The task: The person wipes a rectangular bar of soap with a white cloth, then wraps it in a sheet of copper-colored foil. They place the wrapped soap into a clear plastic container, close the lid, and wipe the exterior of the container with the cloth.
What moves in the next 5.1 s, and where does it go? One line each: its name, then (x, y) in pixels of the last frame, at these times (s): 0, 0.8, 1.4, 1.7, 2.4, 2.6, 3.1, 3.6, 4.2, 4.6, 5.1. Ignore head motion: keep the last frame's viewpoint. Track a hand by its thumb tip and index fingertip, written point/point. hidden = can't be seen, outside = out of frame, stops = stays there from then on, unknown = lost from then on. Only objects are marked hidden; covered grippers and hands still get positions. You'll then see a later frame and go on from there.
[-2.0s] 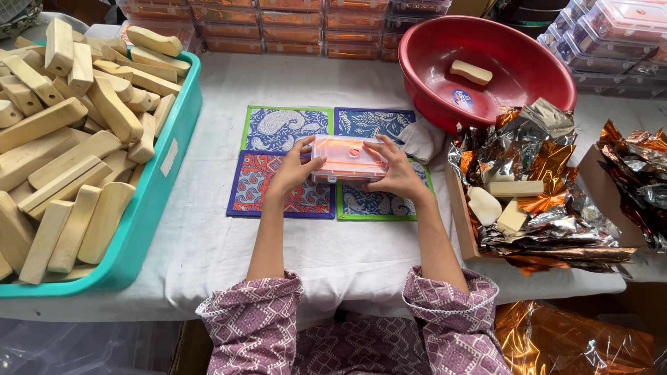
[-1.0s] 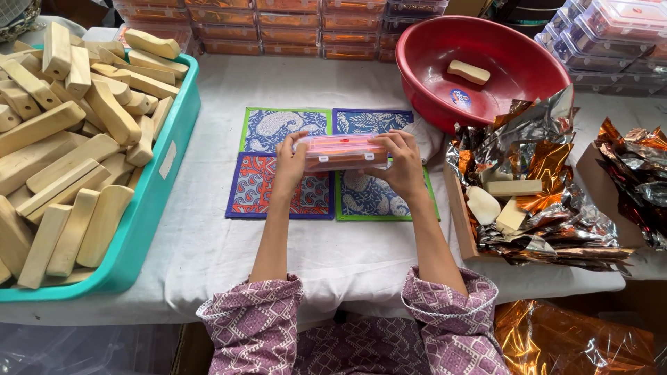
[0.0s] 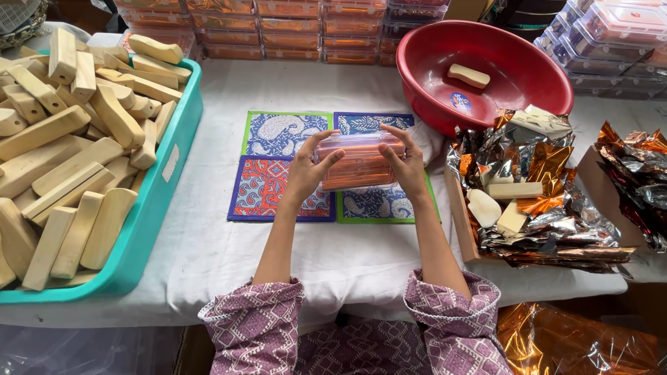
clear plastic container with copper foil inside: (359, 160) (357, 162) (358, 163) (358, 164) (358, 163) (358, 163) (358, 161) (352, 152) (353, 154) (353, 154) (350, 146)
white cloth: (428, 143) (428, 143) (428, 143) (428, 143) (428, 143) (428, 143) (428, 143) (428, 143) (419, 140) (410, 140) (366, 172)
left hand: (344, 154)/(336, 132) (343, 151)/(339, 135) (343, 152)/(339, 137) (343, 152)/(340, 137) (343, 151)/(339, 137) (343, 151)/(340, 136) (345, 152)/(339, 136) (345, 166)/(342, 143) (328, 160)/(310, 137) (327, 157)/(314, 139) (365, 173)/(351, 139)
right hand: (379, 145)/(381, 126) (380, 144)/(378, 135) (381, 144)/(378, 137) (381, 144)/(378, 137) (382, 144)/(378, 138) (382, 143)/(379, 144) (382, 146)/(378, 137) (378, 159)/(376, 141) (403, 159)/(409, 145) (415, 140)/(415, 136) (398, 140)/(396, 139)

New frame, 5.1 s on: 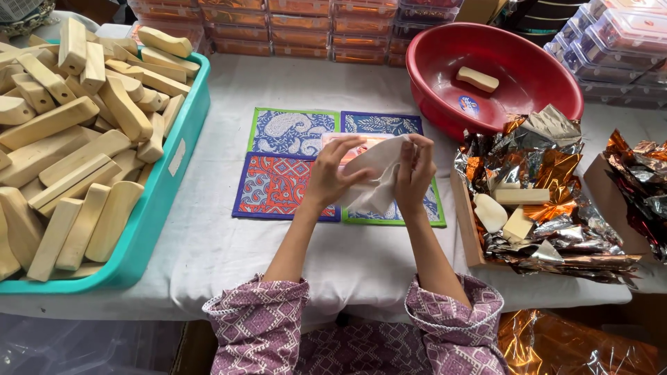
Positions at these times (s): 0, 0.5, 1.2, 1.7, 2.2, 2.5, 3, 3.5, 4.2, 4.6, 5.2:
white cloth: (377, 174) (389, 177) (357, 184) (376, 162) (363, 159) (378, 148) (372, 158) (360, 161) (341, 147) (375, 151) (377, 154)
left hand: (373, 174)/(361, 140) (367, 181)/(358, 175) (350, 150)/(348, 137) (350, 147)/(337, 122) (346, 147)/(344, 141) (350, 152)/(354, 141) (342, 150)/(342, 129) (328, 151)/(320, 137) (326, 153)/(319, 134) (327, 151)/(318, 133) (338, 157)/(320, 142)
right hand: (408, 142)/(405, 141) (441, 133)/(438, 130) (358, 166)/(363, 139) (386, 151)/(396, 122) (376, 162)/(403, 122) (387, 154)/(416, 108) (393, 153)/(391, 134) (342, 169)/(338, 144) (334, 153)/(338, 129) (373, 154)/(375, 135) (362, 152)/(363, 133)

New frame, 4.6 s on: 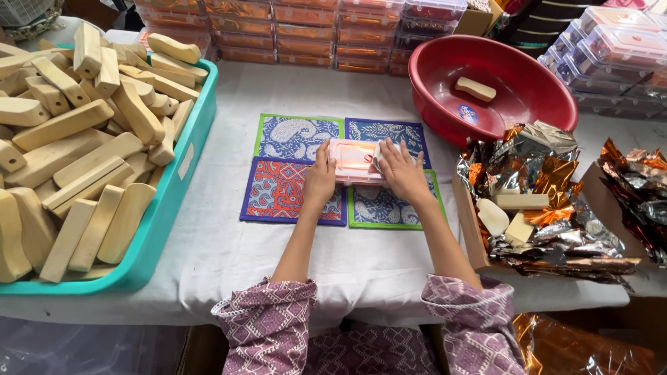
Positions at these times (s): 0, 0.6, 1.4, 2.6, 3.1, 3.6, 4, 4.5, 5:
clear plastic container with copper foil inside: (363, 161) (369, 159) (377, 172) (384, 142) (391, 152) (378, 141) (393, 154) (403, 153) (401, 136)
white cloth: (381, 158) (384, 161) (397, 138) (404, 133) (402, 138) (392, 144) (409, 136) (446, 147) (369, 186)
left hand: (333, 158)/(324, 140) (344, 164)/(326, 149) (345, 153)/(348, 166) (306, 145)/(323, 138) (357, 155)/(356, 150) (329, 145)/(332, 139) (344, 152)/(348, 144) (361, 163)/(359, 156) (345, 152)/(346, 150)
right hand: (379, 161)/(380, 143) (368, 159)/(369, 140) (396, 143)/(401, 127) (405, 141)/(390, 132) (406, 143)/(398, 133) (395, 148)/(386, 144) (408, 142)/(385, 135) (431, 142)/(430, 140) (423, 153)/(400, 143)

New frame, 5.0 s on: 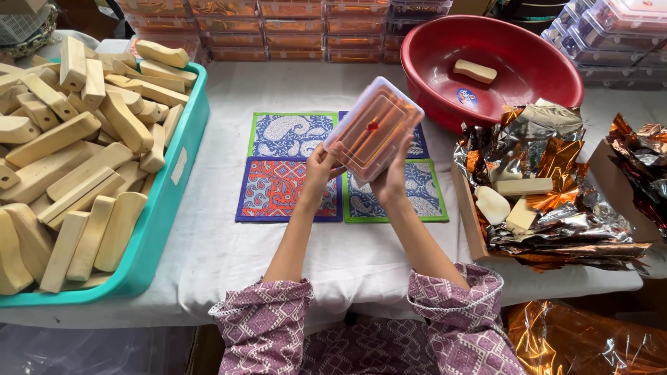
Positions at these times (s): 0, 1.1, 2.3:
clear plastic container with copper foil inside: (374, 129) (341, 125) (347, 140)
white cloth: (367, 179) (436, 132) (435, 139)
left hand: (340, 146)/(343, 144) (308, 137)/(310, 140) (285, 132)/(297, 131)
right hand: (419, 143)/(397, 133) (407, 145)/(433, 131) (391, 137)/(386, 126)

